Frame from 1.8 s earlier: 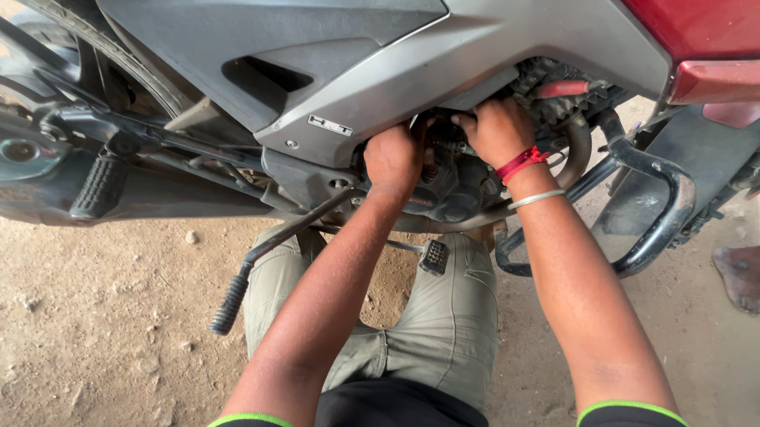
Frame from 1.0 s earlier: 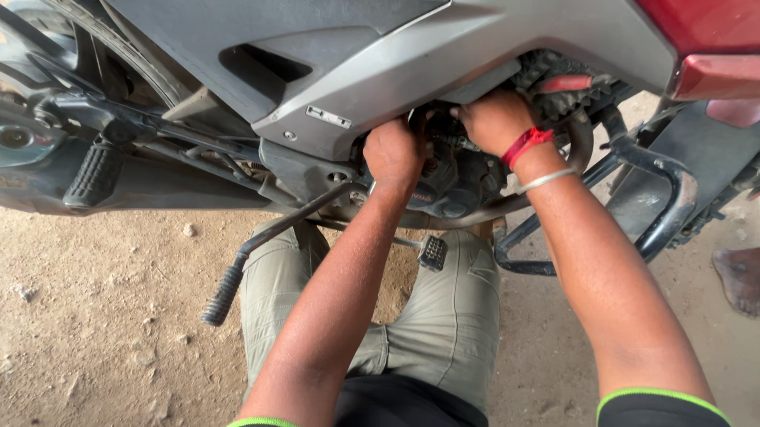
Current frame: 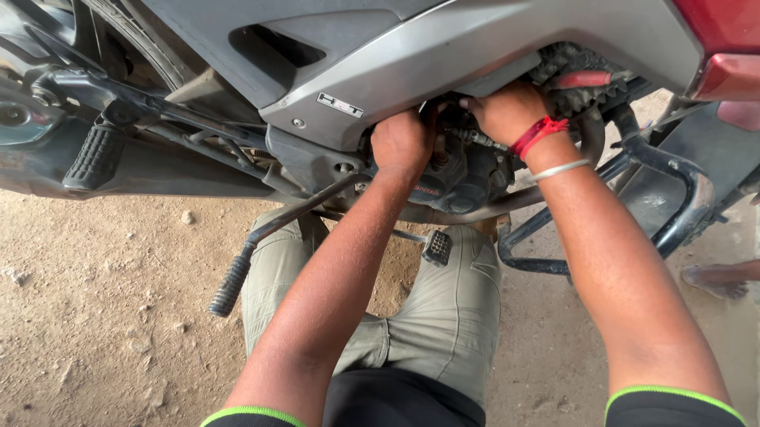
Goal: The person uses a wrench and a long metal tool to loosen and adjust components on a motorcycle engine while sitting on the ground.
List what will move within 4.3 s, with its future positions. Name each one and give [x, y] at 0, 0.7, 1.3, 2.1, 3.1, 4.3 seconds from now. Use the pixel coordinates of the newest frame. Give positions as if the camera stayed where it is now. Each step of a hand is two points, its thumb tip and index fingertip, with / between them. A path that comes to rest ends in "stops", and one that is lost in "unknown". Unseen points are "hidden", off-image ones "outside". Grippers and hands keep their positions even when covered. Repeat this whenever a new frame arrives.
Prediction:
right hand: [464, 102]/[469, 93] [465, 99]/[473, 90] [464, 105]/[467, 96] [473, 107]/[475, 108] [463, 103]/[473, 98] [461, 108]/[469, 100]

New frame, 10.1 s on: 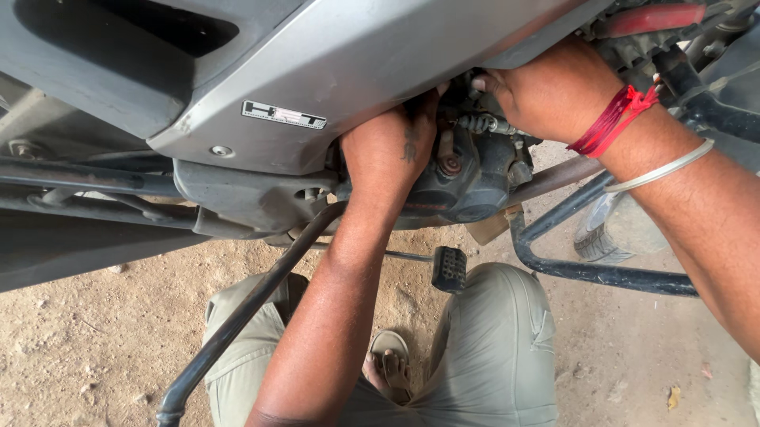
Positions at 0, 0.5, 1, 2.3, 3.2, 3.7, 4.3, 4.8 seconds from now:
right hand: [486, 81]/[493, 71] [479, 68]/[488, 58] [501, 87]/[488, 67] [501, 93]/[500, 65] [498, 96]/[490, 68] [496, 96]/[497, 69] [506, 99]/[507, 73] [489, 100]/[508, 81]

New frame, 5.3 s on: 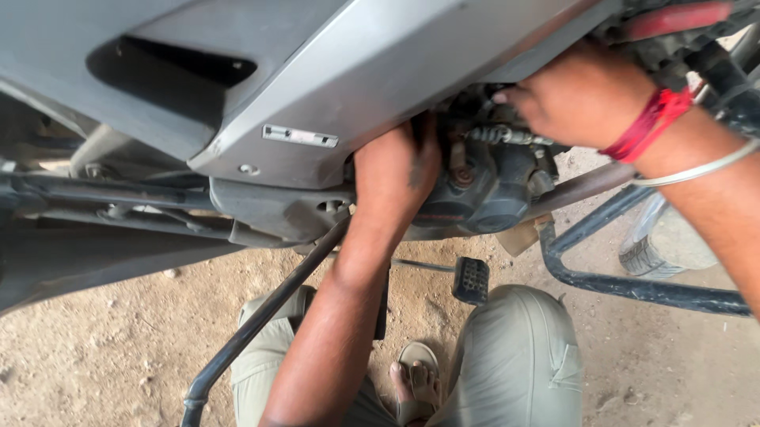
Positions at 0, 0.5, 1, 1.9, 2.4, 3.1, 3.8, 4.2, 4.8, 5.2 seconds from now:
silver double-ended ring wrench: hidden [402, 268] [410, 292] [456, 311] [612, 318] [537, 171] [706, 329] [522, 154] [614, 260] [410, 341]
left hand: [432, 106]/[421, 91] [435, 218]/[446, 238] [414, 260]/[433, 270] [424, 255]/[425, 272] [441, 288]/[427, 281] [438, 283]/[426, 281] [439, 281]/[427, 278] [439, 281]/[424, 281] [434, 278]/[424, 277] [408, 274]/[426, 303]
right hand: [502, 98]/[496, 66] [509, 76]/[517, 80] [449, 372]/[462, 331] [537, 385]/[510, 360] [623, 359]/[633, 311] [535, 172]/[536, 153] [732, 383]/[723, 311] [526, 171]/[531, 176] [625, 295]/[621, 245] [428, 399]/[426, 348]

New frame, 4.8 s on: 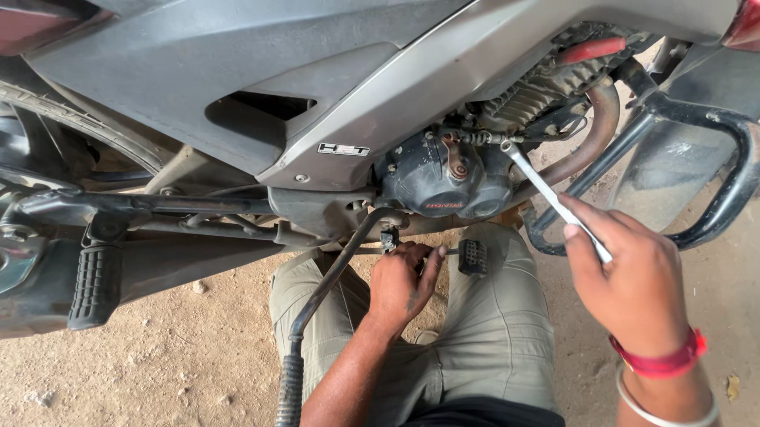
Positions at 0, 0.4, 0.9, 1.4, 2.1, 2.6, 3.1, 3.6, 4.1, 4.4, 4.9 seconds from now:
silver double-ended ring wrench: [563, 209] [430, 299] [448, 318] [410, 262] [406, 154] [403, 157] [399, 156] [390, 209] [395, 300] [398, 293] [402, 293]
left hand: [442, 251]/[434, 254] [421, 253]/[438, 274] [450, 278]/[478, 264] [425, 233]/[434, 237] [424, 139]/[416, 130] [418, 142]/[415, 124] [410, 144]/[404, 114] [411, 197]/[415, 166] [418, 265]/[426, 245] [423, 270]/[431, 249] [428, 270]/[433, 249]
right hand: [573, 230]/[566, 198] [450, 330]/[444, 295] [467, 312]/[471, 284] [530, 183]/[525, 166] [469, 102]/[466, 92] [454, 98]/[464, 94] [449, 104]/[463, 101] [455, 100]/[460, 95] [463, 107]/[469, 95] [468, 103]/[472, 89] [463, 101]/[474, 105]

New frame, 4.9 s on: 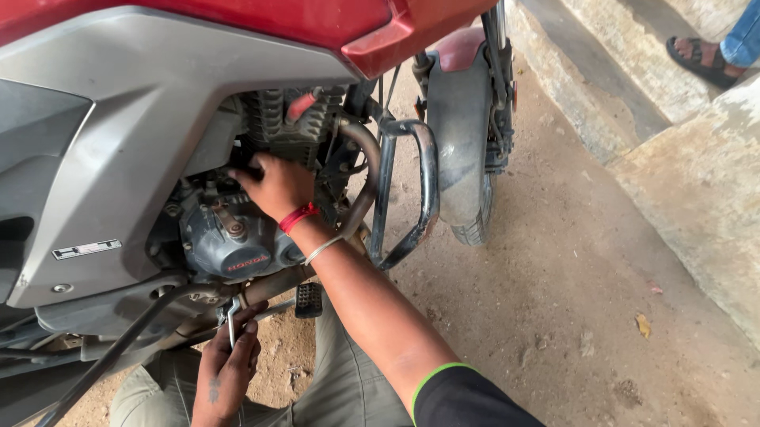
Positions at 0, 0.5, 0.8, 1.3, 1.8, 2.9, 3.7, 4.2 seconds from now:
silver double-ended ring wrench: [235, 359] [237, 360] [235, 361] [231, 361] [216, 388] [229, 405] [226, 425] outside
left hand: [254, 328]/[263, 306] [253, 325]/[263, 304] [250, 326]/[261, 304] [249, 337]/[260, 315] [187, 348]/[220, 338] [185, 361]/[201, 348] [195, 375]/[218, 373] [197, 378]/[226, 371]
right hand: [236, 174]/[256, 172] [238, 171]/[243, 164] [231, 169]/[237, 163] [226, 177]/[251, 172] [226, 181]/[246, 175] [230, 406]/[213, 390] [210, 186]/[219, 181] [202, 186]/[204, 175]

